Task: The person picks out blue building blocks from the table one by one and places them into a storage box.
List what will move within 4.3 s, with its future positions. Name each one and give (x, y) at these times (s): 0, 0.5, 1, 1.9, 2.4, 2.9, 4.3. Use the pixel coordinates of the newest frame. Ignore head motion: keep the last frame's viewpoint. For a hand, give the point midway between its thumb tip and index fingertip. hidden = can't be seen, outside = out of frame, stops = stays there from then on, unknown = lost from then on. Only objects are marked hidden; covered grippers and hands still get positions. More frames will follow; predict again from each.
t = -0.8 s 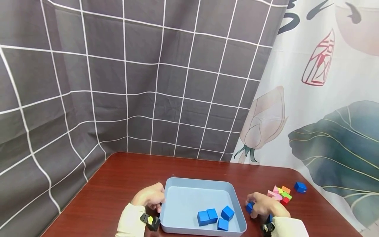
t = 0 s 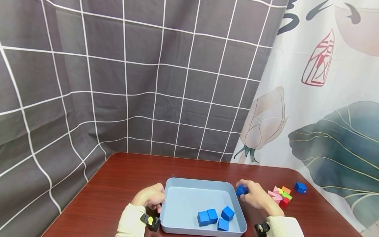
blue cube block: (242, 191) (228, 199) (227, 203) (227, 207) stops
blue cube block: (272, 220) (272, 220) (272, 220) (272, 220) (272, 220) (272, 220) (263, 210)
right hand: (241, 194) (227, 200) (226, 205) (227, 210) (243, 197) unknown

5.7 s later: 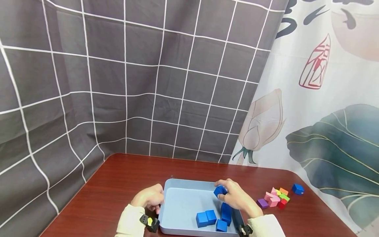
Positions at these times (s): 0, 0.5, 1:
blue cube block: (220, 192) (216, 206) (217, 211)
right hand: (218, 195) (216, 210) (216, 216)

